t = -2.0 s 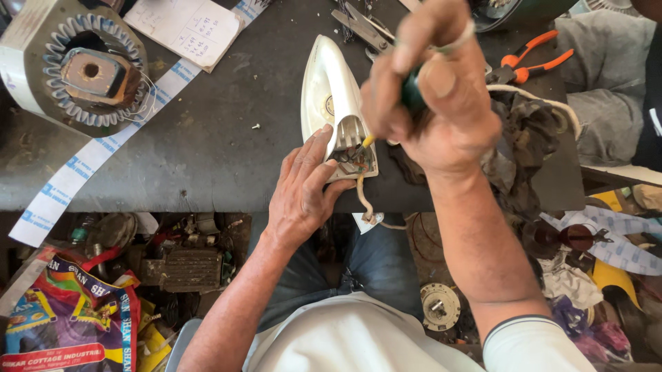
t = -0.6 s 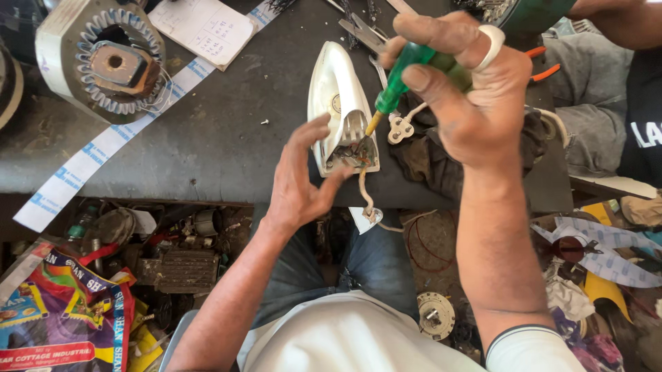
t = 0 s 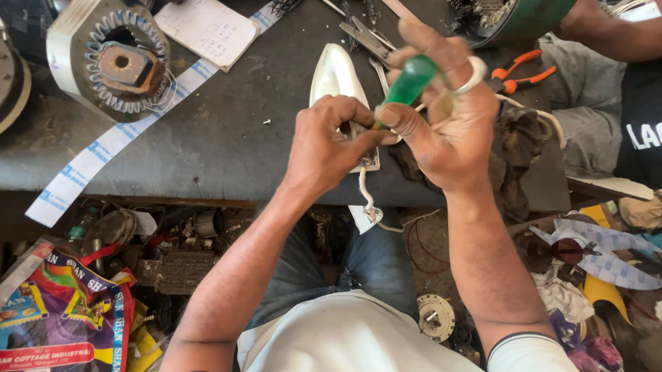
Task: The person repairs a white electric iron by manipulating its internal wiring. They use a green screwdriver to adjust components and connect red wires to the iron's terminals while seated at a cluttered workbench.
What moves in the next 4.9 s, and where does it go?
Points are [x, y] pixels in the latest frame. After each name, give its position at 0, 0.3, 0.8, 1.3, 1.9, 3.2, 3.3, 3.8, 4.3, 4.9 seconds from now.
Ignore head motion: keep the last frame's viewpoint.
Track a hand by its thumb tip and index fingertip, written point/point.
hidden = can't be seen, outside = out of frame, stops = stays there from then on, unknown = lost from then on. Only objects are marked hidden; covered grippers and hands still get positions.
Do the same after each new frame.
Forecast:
green-handled screwdriver: [401, 93] [397, 92] [397, 84] [393, 82] [397, 88] [418, 101] [435, 105] [523, 127] [453, 128] [431, 132]
white electric iron: [340, 91] [338, 90] [338, 85] [337, 83] [339, 84] [340, 105] [340, 104] [344, 107] [345, 108] [348, 110]
left hand: [387, 134]/[368, 125] [385, 127]/[378, 113] [382, 126]/[366, 114] [380, 129]/[367, 108] [383, 131]/[367, 118] [350, 160]/[353, 143] [350, 160]/[354, 145] [353, 159]/[356, 150] [348, 165]/[353, 156] [253, 122]/[250, 108]
right hand: [374, 113]/[406, 32] [393, 93]/[411, 30] [375, 95]/[405, 20] [372, 87]/[405, 10] [384, 96]/[411, 29] [431, 93]/[467, 30] [458, 95]/[505, 32] [554, 124]/[630, 100] [458, 141]/[494, 142] [433, 153]/[438, 145]

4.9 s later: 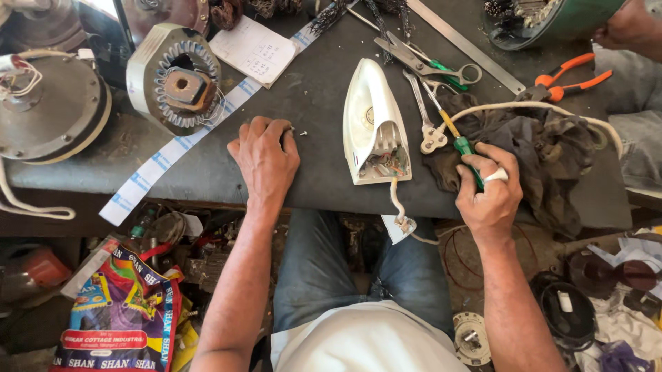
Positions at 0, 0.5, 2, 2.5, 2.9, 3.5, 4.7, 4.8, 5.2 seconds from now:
green-handled screwdriver: [461, 146] [457, 148] [438, 145] stops
beige power cord: [396, 200] [396, 200] [399, 201] [396, 202] [394, 203] [384, 202] [377, 199] stops
small silver screw: [303, 133] [329, 144] [397, 175] [394, 175] [393, 174] hidden hidden hidden hidden
left hand: [289, 133]/[287, 121] [322, 151]/[325, 149] [383, 190]/[384, 176] [383, 191]/[388, 177] [380, 195]/[388, 179] [377, 173]/[378, 167] stops
right hand: [464, 166]/[468, 159] [453, 180]/[456, 171] [404, 181]/[405, 177] [401, 179]/[401, 173] [398, 179]/[401, 170] [398, 174]/[401, 169] [391, 172]/[397, 168] [390, 172]/[396, 168] [390, 173]/[393, 162]

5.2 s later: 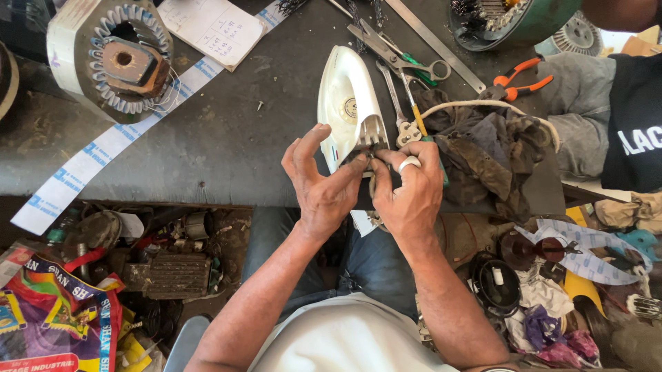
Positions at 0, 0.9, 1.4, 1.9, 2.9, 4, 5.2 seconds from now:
left hand: [363, 165]/[362, 160] [357, 162]/[364, 149] [356, 161]/[364, 151] [355, 161]/[364, 152] [354, 157]/[366, 146] stops

